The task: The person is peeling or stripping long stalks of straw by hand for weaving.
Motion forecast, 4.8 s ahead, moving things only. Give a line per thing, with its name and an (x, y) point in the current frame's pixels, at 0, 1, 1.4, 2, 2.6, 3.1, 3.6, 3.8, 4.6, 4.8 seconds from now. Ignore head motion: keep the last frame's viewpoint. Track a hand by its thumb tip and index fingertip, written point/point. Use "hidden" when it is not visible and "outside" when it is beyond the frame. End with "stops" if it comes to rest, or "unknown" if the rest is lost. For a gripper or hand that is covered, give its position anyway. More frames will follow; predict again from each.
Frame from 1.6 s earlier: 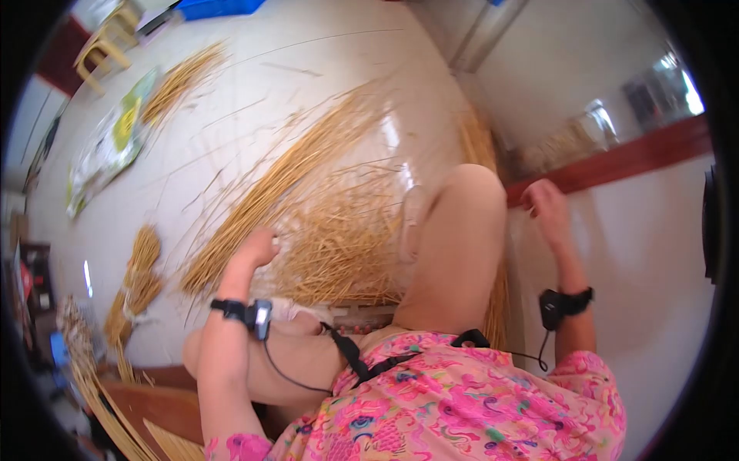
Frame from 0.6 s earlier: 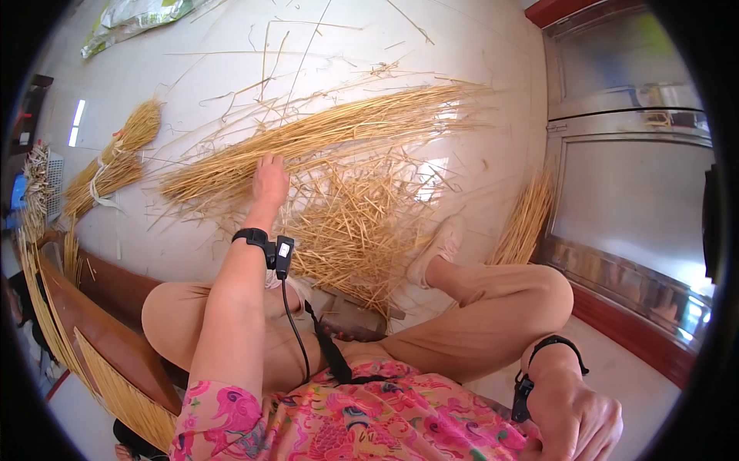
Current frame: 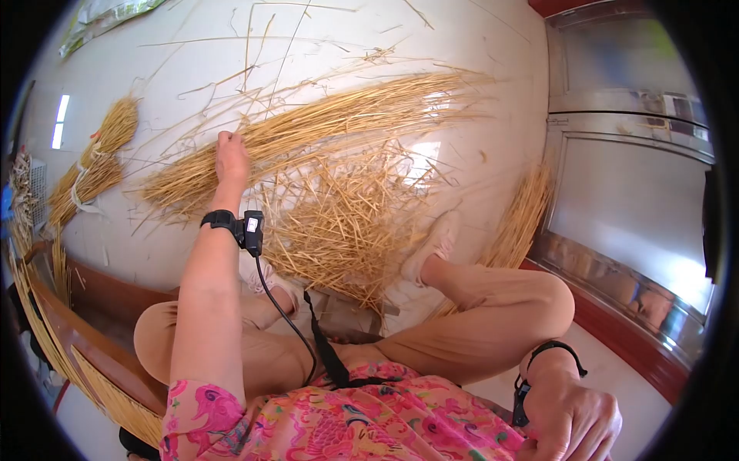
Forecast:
long straw stalk: hidden (319, 17) (578, 121) (588, 174) (581, 171) (573, 174) (529, 162) (529, 159) (535, 164) (528, 164)
left hand: (242, 146)/(241, 138) (221, 106)/(218, 102) (344, 238)/(356, 231) (389, 225)/(392, 211) (286, 183)/(286, 192) (366, 237)/(359, 224) (382, 251)/(383, 239) (379, 255)/(381, 245) (371, 245)/(371, 240) (364, 245)/(364, 242)

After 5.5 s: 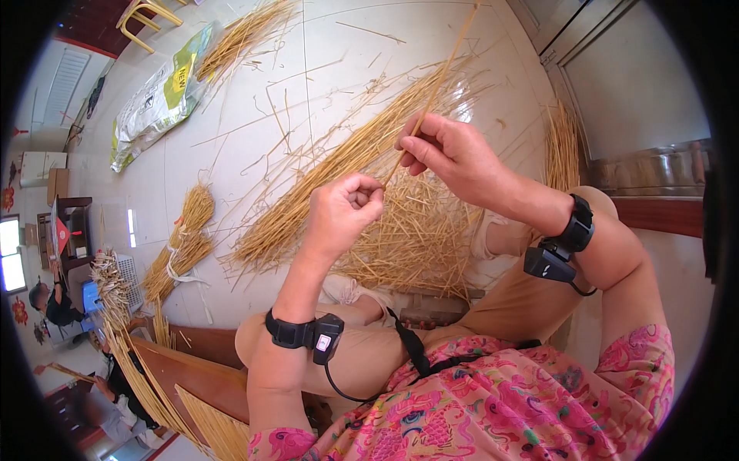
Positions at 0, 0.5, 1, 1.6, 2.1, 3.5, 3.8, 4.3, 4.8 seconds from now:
long straw stalk: (436, 91) (436, 91) (454, 86) (443, 98) (442, 99) (461, 86) (460, 86) (455, 89) (461, 92)
left hand: (380, 198)/(379, 195) (375, 194)/(375, 194) (322, 171)/(328, 171) (378, 197)/(382, 194) (372, 201)/(378, 199) (378, 187)/(369, 186) (371, 189)/(371, 184) (374, 197)/(372, 191) (383, 193)/(376, 182)
right hand: (405, 141)/(405, 148) (404, 141)/(404, 149) (423, 111)/(418, 121) (410, 136)/(408, 144) (408, 144)/(404, 151) (420, 115)/(413, 130) (417, 122)/(410, 134) (414, 132)/(412, 139) (400, 155)/(396, 158)

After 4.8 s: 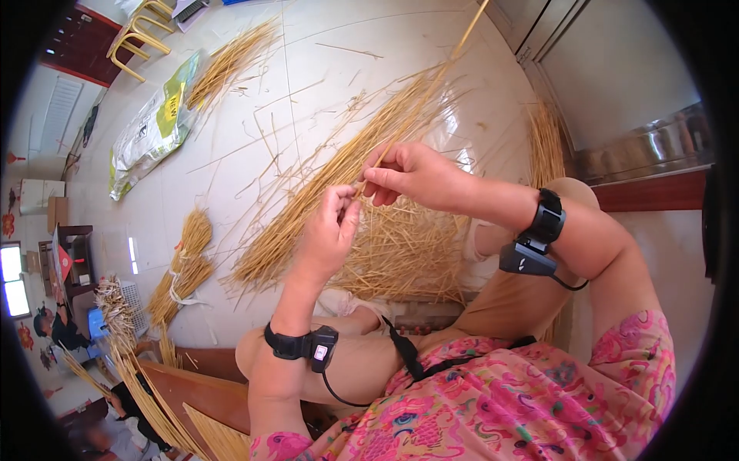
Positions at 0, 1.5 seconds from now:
long straw stalk: (420, 104) (404, 126)
left hand: (358, 206)/(350, 196) (343, 195)/(342, 181)

